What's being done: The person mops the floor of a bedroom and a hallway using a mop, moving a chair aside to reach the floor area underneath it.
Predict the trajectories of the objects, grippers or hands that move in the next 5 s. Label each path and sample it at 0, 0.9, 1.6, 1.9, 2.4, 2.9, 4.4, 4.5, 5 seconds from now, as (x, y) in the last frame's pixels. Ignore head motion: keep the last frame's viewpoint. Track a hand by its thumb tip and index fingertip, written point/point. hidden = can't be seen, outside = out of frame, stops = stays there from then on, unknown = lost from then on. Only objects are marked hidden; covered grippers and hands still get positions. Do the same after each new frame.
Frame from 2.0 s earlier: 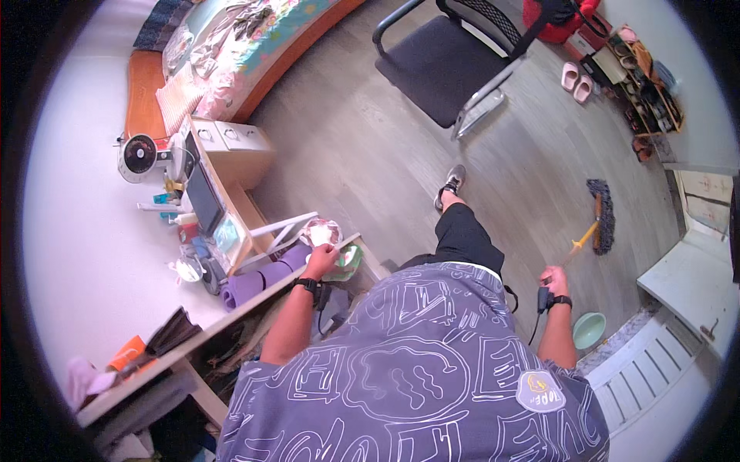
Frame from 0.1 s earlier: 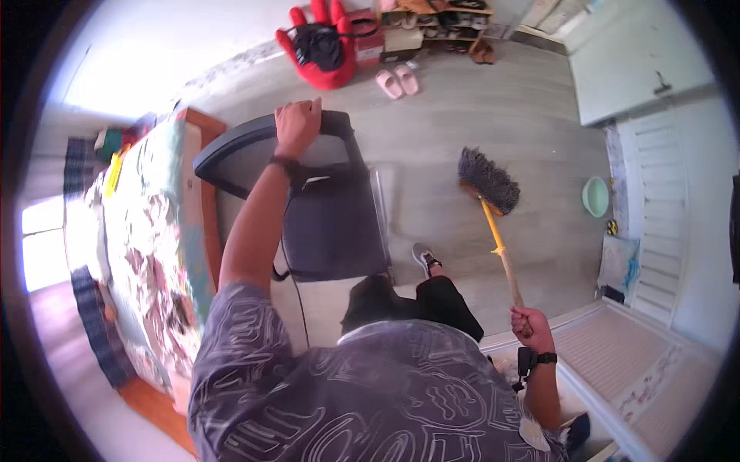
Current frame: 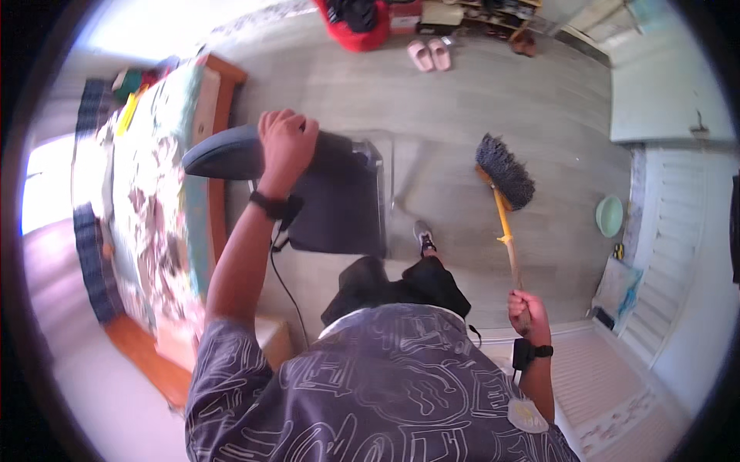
gray string mop with yellow and wooden handle: (503, 217) (481, 245) (472, 256) (467, 262) (434, 286) (407, 307) (393, 286) (376, 296) (289, 320)
black mesh chair with metal frame: (318, 188) (314, 278) (268, 358) (275, 371) (284, 381) (286, 382) (293, 382) (292, 383) (281, 386)
left hand: (309, 120)/(302, 126) (253, 321)/(256, 323) (230, 393)/(234, 394) (242, 398)/(246, 398) (251, 404)/(255, 403) (266, 412)/(266, 412) (270, 412)/(271, 414) (270, 414)/(272, 416) (275, 416)/(275, 417)
right hand: (518, 291)/(516, 293) (508, 253)/(504, 256) (511, 259)/(512, 264) (497, 265)/(503, 268) (470, 303)/(474, 306) (484, 353)/(489, 353) (480, 292)/(496, 293) (449, 304)/(465, 307) (324, 354)/(324, 354)

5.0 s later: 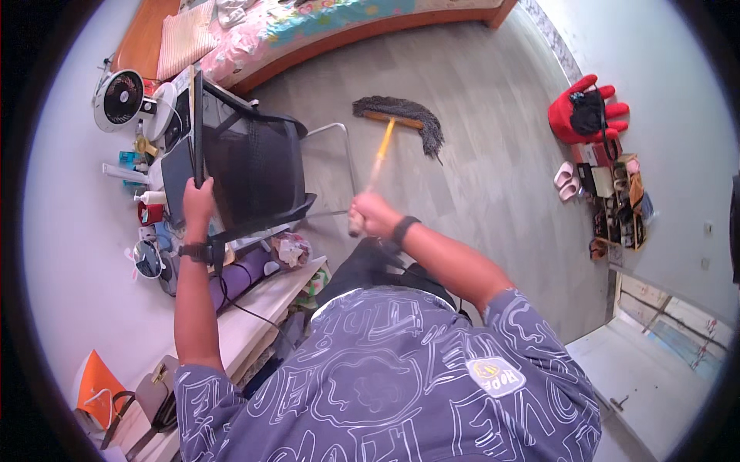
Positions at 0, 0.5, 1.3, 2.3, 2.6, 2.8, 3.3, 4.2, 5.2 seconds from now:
gray string mop with yellow and wooden handle: (384, 146) (355, 83) (378, 18) outside outside outside outside (580, 119) (534, 56)
black mesh chair with metal frame: (252, 171) (242, 151) (282, 107) (259, 207) stops
left hand: (207, 182)/(198, 184) (224, 185)/(215, 184) (305, 175)/(289, 168) outside outside outside outside (575, 39)/(578, 49) (587, 62)/(584, 61)
right hand: (351, 205)/(353, 206) (310, 94)/(310, 93) (313, 3)/(310, 3) outside outside outside (447, 2)/(447, 1) (566, 91)/(563, 88) outside

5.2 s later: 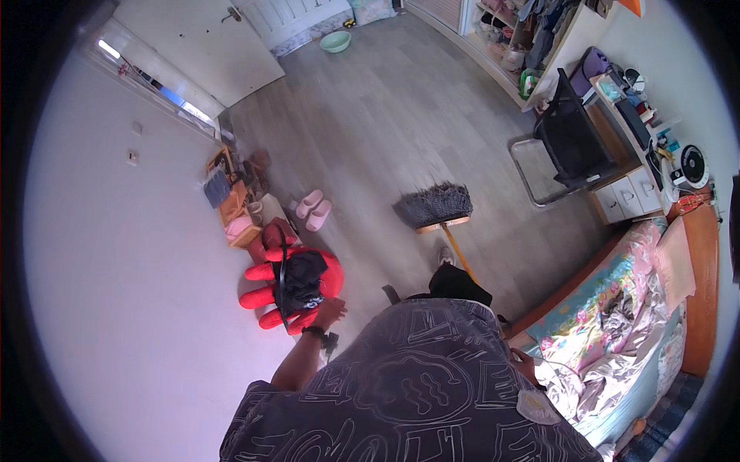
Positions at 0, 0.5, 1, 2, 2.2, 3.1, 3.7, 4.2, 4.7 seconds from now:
gray string mop with yellow and wooden handle: (454, 247) (459, 152) (380, 88) (377, 126) (343, 107) (282, 86) (351, 117) (358, 85) (317, 40)
left hand: (339, 301)/(342, 304) (334, 277)/(336, 280) (344, 229)/(344, 230) (298, 235)/(301, 238) (291, 228)/(295, 230) (290, 205)/(295, 207) (272, 186)/(274, 186) (273, 162)/(276, 165) (275, 121)/(277, 124)
right hand: (510, 358)/(513, 346) (525, 204)/(521, 204) (403, 110)/(406, 113) (466, 132)/(464, 135) (401, 100)/(402, 103) (325, 86)/(331, 87) (428, 151)/(431, 155) (409, 101)/(411, 102) (344, 43)/(347, 45)

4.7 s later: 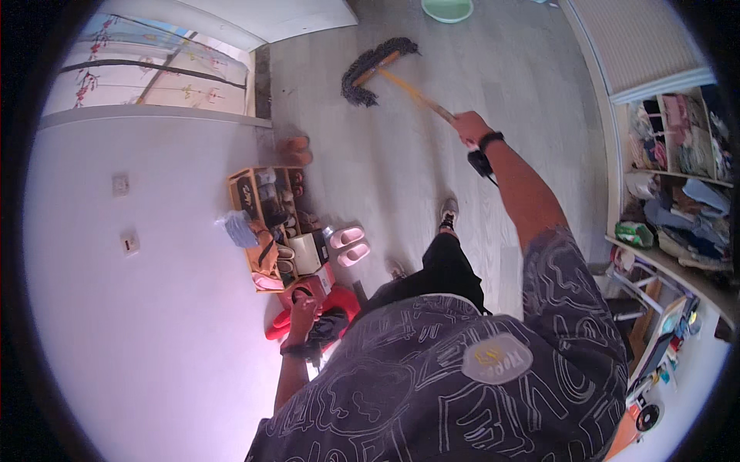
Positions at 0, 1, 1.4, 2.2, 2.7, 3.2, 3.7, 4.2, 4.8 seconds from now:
gray string mop with yellow and wooden handle: (405, 88) (458, 262) (483, 264) (605, 180) (578, 221) (528, 269) (553, 316) (633, 280) (653, 187)
left hand: (316, 304)/(318, 303) (332, 253)/(333, 252) (335, 249)/(335, 247) (447, 212)/(447, 212) (482, 182)/(478, 183) (457, 178)/(452, 179) (513, 176)/(508, 175) (578, 204)/(572, 205) (568, 182)/(562, 184)
right hand: (453, 124)/(457, 131) (449, 398)/(452, 393) (416, 389)/(425, 384) (615, 246)/(613, 250) (572, 313)/(566, 317) (420, 376)/(421, 374) (497, 388)/(494, 385) (615, 348)/(614, 345) (669, 262)/(671, 250)

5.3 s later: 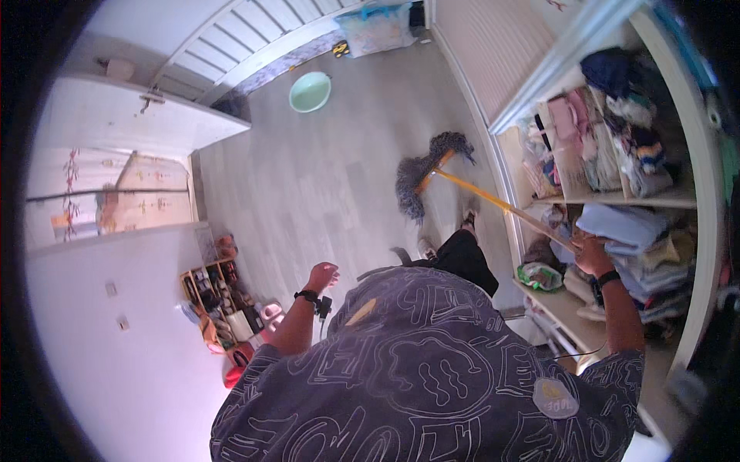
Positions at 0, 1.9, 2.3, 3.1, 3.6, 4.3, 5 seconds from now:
gray string mop with yellow and wooden handle: (483, 195) (194, 134) (162, 154) (180, 149) (197, 150) (198, 163) (191, 156)
left hand: (337, 267)/(339, 269) (277, 223)/(283, 223) (235, 205)/(241, 205) (263, 220)/(268, 219) (250, 221)/(255, 220) (288, 230)/(292, 227) (311, 229)/(318, 228)
right hand: (582, 255)/(574, 242) (219, 117)/(218, 120) (180, 146)/(179, 145) (205, 126)/(208, 120) (235, 141)/(233, 140) (235, 148)/(235, 147) (222, 146)/(221, 143)

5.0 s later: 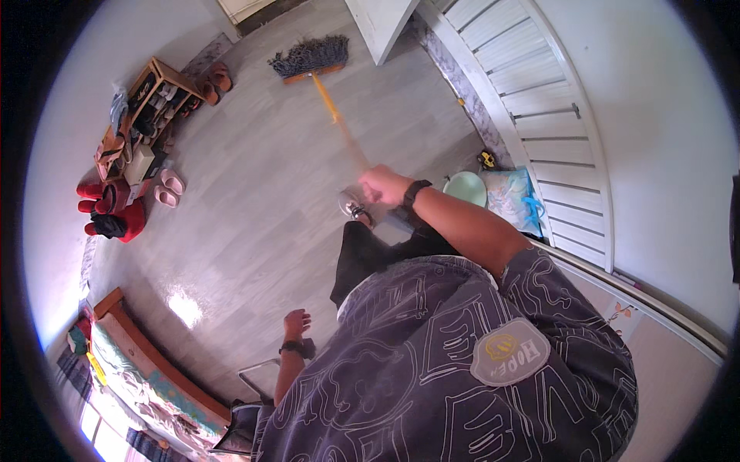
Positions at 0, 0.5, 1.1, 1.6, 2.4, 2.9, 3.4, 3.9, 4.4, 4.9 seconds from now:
gray string mop with yellow and wooden handle: (328, 102) (424, 160) (479, 234) (467, 233) (470, 301) (467, 266) (513, 179) (531, 110) (536, 101) (520, 104)
white door with metal handle: (382, 23) (382, 23) (382, 23) (382, 23) (382, 23) (382, 23) (382, 23) (382, 23) outside outside
left hand: (300, 308)/(303, 308) (301, 270)/(302, 269) (356, 290)/(355, 283) (378, 273)/(374, 272) (385, 299)/(379, 299) (377, 262)/(373, 261) (359, 78)/(355, 78) outside outside outside
right hand: (358, 181)/(364, 184) (451, 243)/(457, 243) (469, 258)/(465, 258) (464, 281)/(462, 278) (468, 385)/(470, 376) (456, 360)/(456, 353) (542, 249)/(540, 237) (579, 169)/(572, 158) (591, 163)/(581, 149) (585, 173)/(579, 163)

